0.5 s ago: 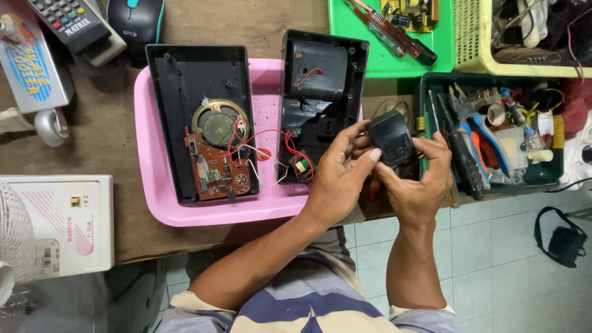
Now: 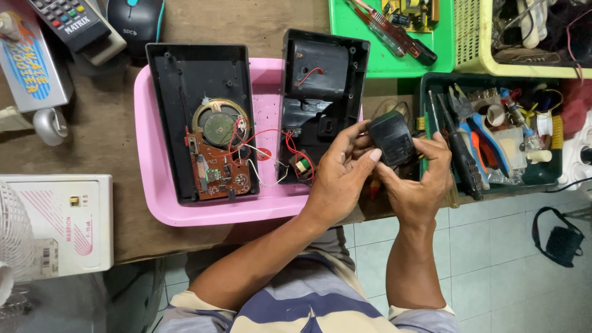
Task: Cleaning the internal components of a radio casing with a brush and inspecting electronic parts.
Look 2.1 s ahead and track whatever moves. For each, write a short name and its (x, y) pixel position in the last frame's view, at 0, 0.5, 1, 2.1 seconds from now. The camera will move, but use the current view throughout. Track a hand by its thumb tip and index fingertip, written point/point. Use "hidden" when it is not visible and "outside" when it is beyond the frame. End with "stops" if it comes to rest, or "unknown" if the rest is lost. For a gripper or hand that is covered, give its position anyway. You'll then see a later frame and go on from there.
left hand: (378, 151)/(372, 120) (381, 152)/(369, 119) (365, 145)/(371, 125) (355, 145)/(357, 127)
right hand: (374, 156)/(415, 143) (373, 160)/(408, 145) (373, 173)/(411, 137) (396, 155)/(409, 124)

